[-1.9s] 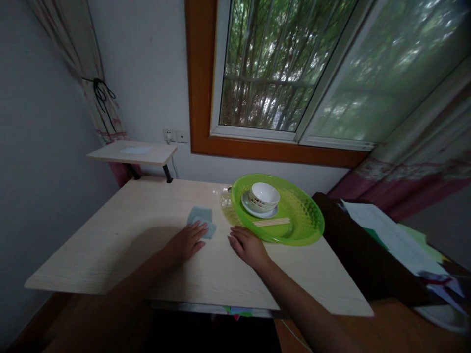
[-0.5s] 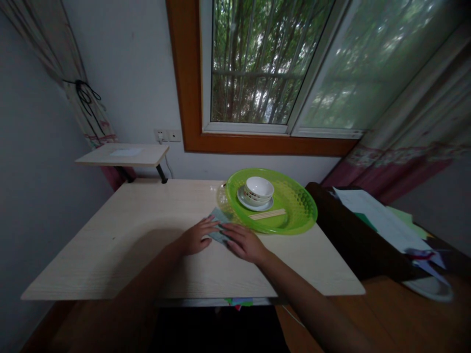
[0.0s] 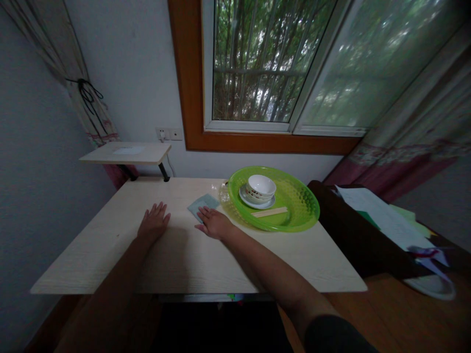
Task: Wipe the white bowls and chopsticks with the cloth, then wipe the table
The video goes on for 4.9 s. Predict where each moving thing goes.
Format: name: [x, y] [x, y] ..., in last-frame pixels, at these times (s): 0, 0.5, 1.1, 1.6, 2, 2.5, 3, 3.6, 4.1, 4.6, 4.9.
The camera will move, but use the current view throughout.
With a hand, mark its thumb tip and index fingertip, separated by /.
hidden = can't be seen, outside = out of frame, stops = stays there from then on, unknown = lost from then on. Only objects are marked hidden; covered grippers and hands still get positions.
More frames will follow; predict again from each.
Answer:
light blue cloth: [204, 208] [223, 215] [204, 207] [212, 220] [209, 205] [218, 220] [201, 207] [219, 211] [210, 223] [209, 203] [217, 203]
left hand: [168, 215]/[166, 206] [169, 216]/[167, 206] [172, 217]/[176, 208] [194, 231]/[207, 225] [198, 216]/[206, 210] [208, 235]/[217, 230] [192, 221]/[198, 214] [213, 225]/[220, 219] [202, 242]/[210, 234] [204, 218]/[211, 210] [214, 218]/[219, 209]
right hand: [198, 227]/[198, 214] [216, 231]/[219, 222] [199, 224]/[198, 214] [213, 243]/[206, 233] [204, 221]/[207, 208] [220, 239]/[216, 228] [198, 222]/[198, 214] [221, 225]/[218, 218] [214, 242]/[207, 233] [209, 215]/[207, 208] [217, 215]/[214, 208]

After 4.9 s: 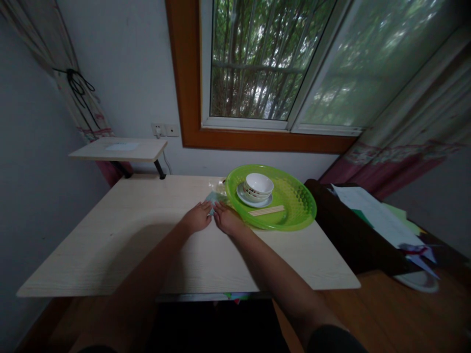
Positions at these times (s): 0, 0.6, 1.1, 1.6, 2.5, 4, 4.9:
light blue cloth: [214, 201] [222, 223] [209, 206] [196, 227] [200, 200] [194, 192] [222, 236]
left hand: [211, 217]/[216, 208] [215, 234]/[222, 221] [213, 217]/[217, 209] [191, 241]/[203, 233] [208, 211]/[212, 205] [206, 202]/[205, 194] [219, 249]/[230, 244]
right hand: [214, 214]/[212, 206] [236, 239]/[226, 229] [244, 236]/[234, 227] [243, 235]/[234, 227] [239, 239]/[231, 232] [242, 244]/[235, 235] [243, 239]/[236, 233]

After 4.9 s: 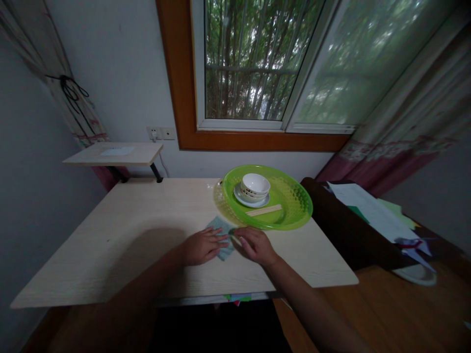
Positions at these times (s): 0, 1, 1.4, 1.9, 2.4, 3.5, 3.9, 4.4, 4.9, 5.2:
light blue cloth: [220, 237] [215, 213] [223, 230] [195, 223] [212, 217] [197, 227] [197, 229] [194, 232] [196, 228] [201, 227]
left hand: [217, 251]/[228, 245] [179, 218]/[181, 209] stops
right hand: [241, 240]/[233, 234] [213, 225]/[213, 213] [224, 244]/[221, 229] [189, 242]/[186, 228] [209, 229]/[208, 217] [198, 229]/[192, 220] [204, 228]/[201, 217] [202, 229]/[197, 211] [201, 218]/[197, 206] [208, 214]/[205, 205]

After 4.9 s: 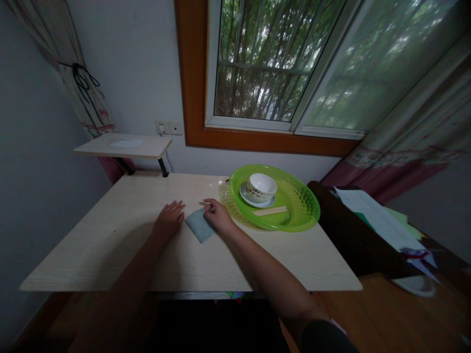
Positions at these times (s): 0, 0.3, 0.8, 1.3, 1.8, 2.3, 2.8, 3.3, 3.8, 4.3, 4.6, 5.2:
light blue cloth: [200, 225] [205, 223] [205, 221] [203, 219] [198, 218] [198, 202] [232, 187] [233, 188] [230, 189] [230, 189] [231, 187] [233, 186]
left hand: [182, 214]/[186, 206] [182, 214]/[186, 206] [187, 222]/[199, 217] [192, 224]/[199, 221] [189, 220]/[193, 220] [174, 207]/[176, 203] [174, 209]/[176, 203] [174, 209]/[178, 204] [175, 210]/[180, 206] [177, 211]/[182, 208] stops
right hand: [207, 214]/[203, 202] [213, 211]/[210, 202] [214, 207]/[210, 199] [201, 231]/[201, 222] [195, 228]/[197, 221] [208, 193]/[205, 189] [238, 182]/[239, 175] [243, 187]/[243, 179] [244, 187]/[244, 176] [223, 194]/[227, 187] [222, 198]/[229, 189] [229, 199]/[231, 188]

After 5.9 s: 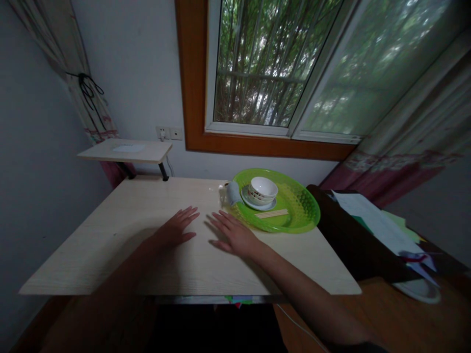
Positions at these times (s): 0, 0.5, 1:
left hand: [194, 234]/[200, 215] [210, 249]/[215, 223] [212, 246]/[216, 224]

